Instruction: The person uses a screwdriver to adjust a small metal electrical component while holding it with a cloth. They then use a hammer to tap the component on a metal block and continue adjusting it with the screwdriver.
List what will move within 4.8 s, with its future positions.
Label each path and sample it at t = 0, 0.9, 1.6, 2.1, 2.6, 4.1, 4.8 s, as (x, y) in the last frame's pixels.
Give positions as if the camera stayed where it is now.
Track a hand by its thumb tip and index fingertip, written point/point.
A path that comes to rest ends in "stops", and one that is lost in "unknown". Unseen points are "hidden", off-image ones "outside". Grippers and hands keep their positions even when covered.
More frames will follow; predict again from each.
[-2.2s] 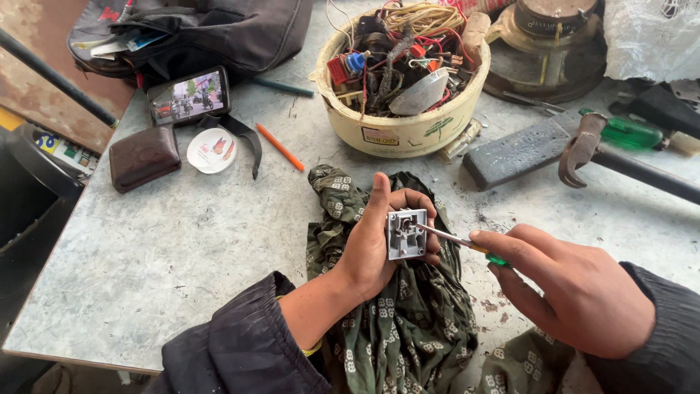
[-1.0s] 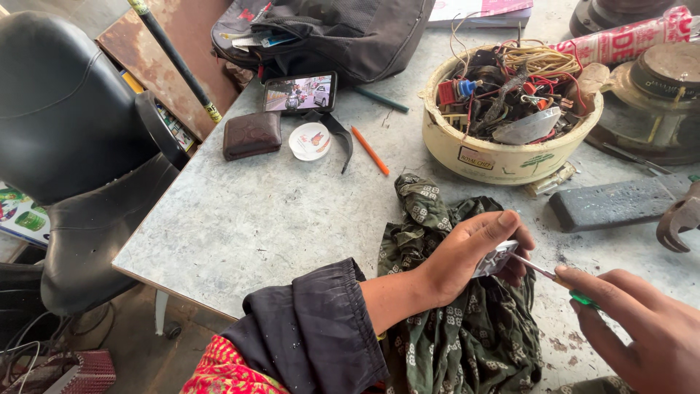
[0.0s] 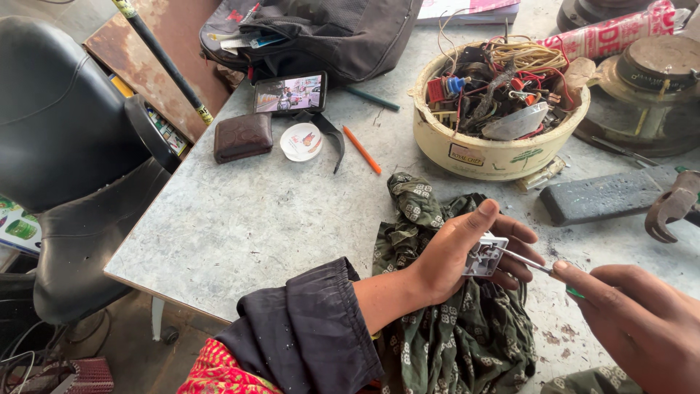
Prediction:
small grey square electrical switch: (486, 255) (474, 257) (477, 256) (489, 278) (475, 261) (477, 249) (470, 243)
green-handled screwdriver with yellow collar: (567, 282) (551, 282) (552, 287) (565, 299) (575, 289) (564, 297) (560, 298)
left hand: (484, 201)/(530, 239) (457, 194)/(521, 246) (472, 208)/(503, 250) (513, 237)/(510, 285) (515, 237)/(514, 266) (491, 202)/(506, 243) (465, 187)/(497, 231)
right hand: (573, 298)/(558, 265) (568, 308)/(548, 267) (578, 322)/(534, 270) (596, 331)/(554, 286) (602, 330)/(551, 272) (566, 312)/(552, 283) (557, 319)/(544, 279)

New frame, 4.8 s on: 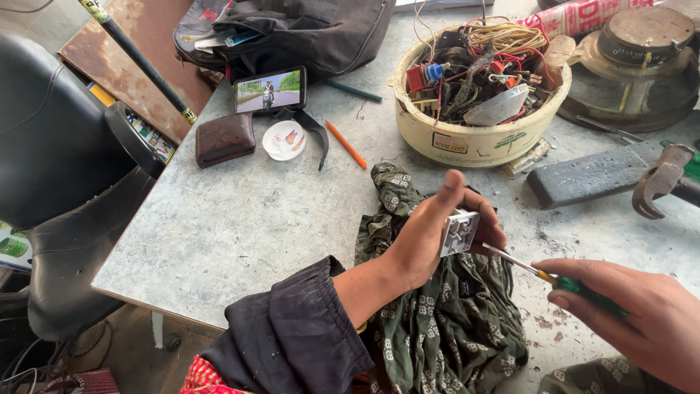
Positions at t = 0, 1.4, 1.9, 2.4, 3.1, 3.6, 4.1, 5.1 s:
small grey square electrical switch: (459, 233) (452, 237) (468, 246) (465, 246) (463, 252) (457, 254) (469, 271) (465, 263)
green-handled screwdriver with yellow collar: (556, 281) (543, 284) (532, 278) (539, 274) (522, 291) (492, 287) (519, 296) (539, 300)
left hand: (450, 176)/(487, 218) (427, 169)/(486, 218) (450, 184)/(495, 228) (450, 191)/(485, 225) (432, 187)/(480, 230) (432, 199)/(468, 231) (441, 206)/(484, 249) (437, 207)/(491, 230)
right hand: (554, 303)/(539, 263) (547, 314)/(523, 256) (545, 312)/(521, 255) (561, 310)/(518, 255) (538, 322)/(509, 272) (523, 327)/(490, 277) (533, 328)/(513, 276) (541, 326)/(522, 268)

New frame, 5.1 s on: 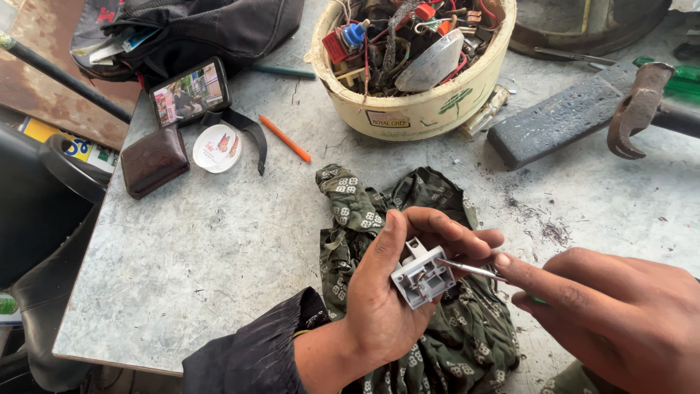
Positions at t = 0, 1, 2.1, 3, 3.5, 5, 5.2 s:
small grey square electrical switch: (422, 276) (421, 222) hidden (398, 259) (430, 255) (476, 211) (511, 211)
green-handled screwdriver with yellow collar: (525, 289) (541, 230) (525, 242) (562, 279) (559, 269) (574, 176) outside
left hand: (383, 212)/(448, 230) (440, 249)/(429, 189) (406, 229)/(449, 181) (376, 243)/(422, 214) (435, 260)/(452, 203) (471, 233)/(476, 173) (509, 238)/(514, 183)
right hand: (533, 316)/(501, 256) (554, 264)/(548, 215) (548, 273)/(551, 231) (590, 314)/(636, 298) (597, 297)/(670, 235) (574, 194)/(559, 152) (657, 207)/(682, 143)

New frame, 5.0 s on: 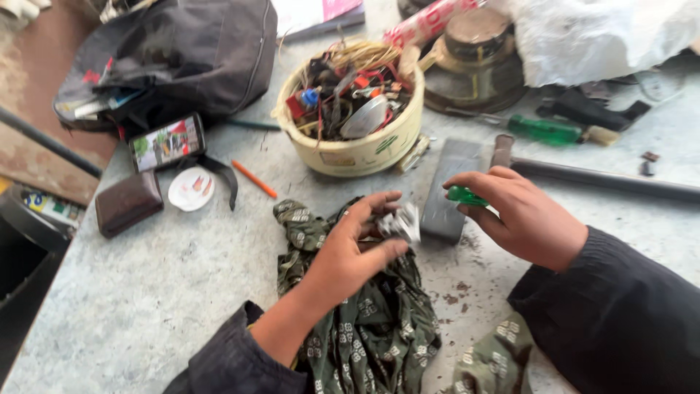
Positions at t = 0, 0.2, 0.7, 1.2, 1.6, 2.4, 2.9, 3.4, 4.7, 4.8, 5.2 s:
small grey square electrical switch: (400, 224) (423, 222) (455, 203) (455, 204) (453, 206) (455, 206) (435, 217) stops
green-handled screwdriver with yellow collar: (463, 196) (514, 179) (516, 176) (511, 174) (472, 193) (521, 172) (470, 183) (452, 208) (506, 187) (511, 185) (497, 184)
left hand: (398, 240)/(398, 198) (425, 242)/(423, 202) (450, 221)/(446, 200) (445, 219)/(442, 191) (431, 219)/(440, 198) (450, 227)/(447, 188) (430, 210)/(435, 182) (298, 138)/(320, 131) (421, 220)/(428, 201) (424, 220)/(432, 202) (420, 210)/(435, 210)
right hand: (465, 209)/(451, 180) (496, 205)/(497, 164) (515, 184)/(525, 142) (542, 158)/(547, 141) (503, 178)/(499, 171) (533, 170)/(537, 149) (504, 184)/(505, 166) (471, 230)/(455, 212) (561, 164)/(567, 162) (567, 159)/(571, 160) (559, 170)/(545, 162)

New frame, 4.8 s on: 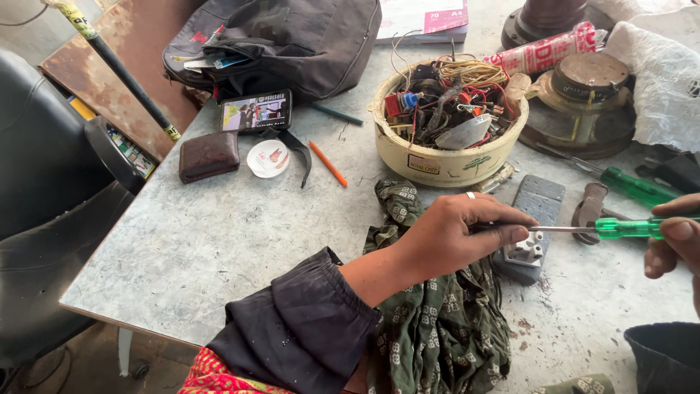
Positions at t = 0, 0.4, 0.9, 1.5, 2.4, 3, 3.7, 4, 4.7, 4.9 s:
green-handled screwdriver with yellow collar: (605, 229) (602, 223) (569, 241) (554, 261) (540, 189) (546, 198) (539, 198) (545, 202) (560, 204) (561, 204)
claw hammer with black handle: (618, 219) (618, 219) (618, 219) (618, 219) (618, 219) (618, 219) (618, 219) (671, 227) outside outside
left hand: (522, 239)/(532, 223) (518, 229)/(529, 233) (528, 250)/(539, 222) (542, 282)/(555, 243) (542, 214)/(551, 196) (541, 226)/(544, 208) (539, 224)/(546, 209) (545, 227)/(553, 210) (548, 228)/(562, 215) (549, 228)/(562, 217)
right hand: (663, 218)/(663, 221) (671, 226)/(653, 214) (610, 248)/(593, 232) (592, 248)/(595, 259) (569, 234)/(568, 204) (528, 271)/(533, 233) (620, 211)/(636, 187) (612, 227)/(622, 198) outside outside

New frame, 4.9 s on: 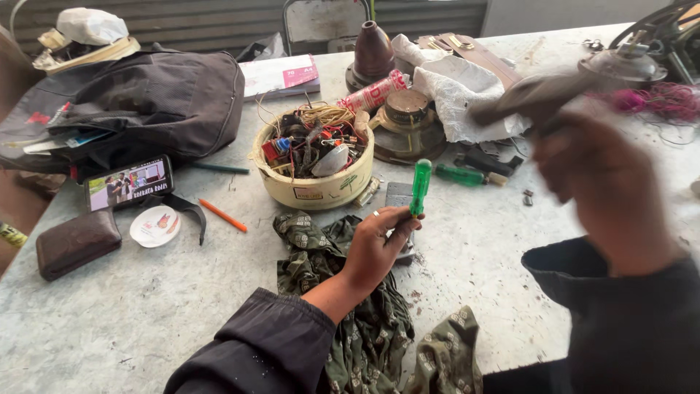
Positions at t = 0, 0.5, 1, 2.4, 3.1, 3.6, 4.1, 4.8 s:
small grey square electrical switch: (406, 248) (406, 248) (406, 248) hidden (393, 223) (375, 229) (415, 215) (478, 191)
green-handled screwdriver with yellow collar: (417, 205) (419, 204) (422, 205) (408, 196) (445, 172) (453, 166) (424, 194) (459, 197)
claw hammer with black handle: (552, 115) (591, 51) (538, 78) (503, 226) stops
left hand: (415, 225)/(420, 214) (417, 225)/(421, 212) (421, 226)/(421, 212) (413, 235)/(410, 215) (399, 221)/(401, 206) (374, 207)/(374, 226) (378, 217)/(375, 216) (383, 277)/(388, 265)
right hand: (554, 148)/(543, 132) (584, 114)/(570, 91) (503, 133)/(497, 105) (415, 211)/(414, 157) (440, 181)/(467, 132) (441, 179)/(448, 154) (413, 213)/(413, 187) (408, 259)/(398, 247)

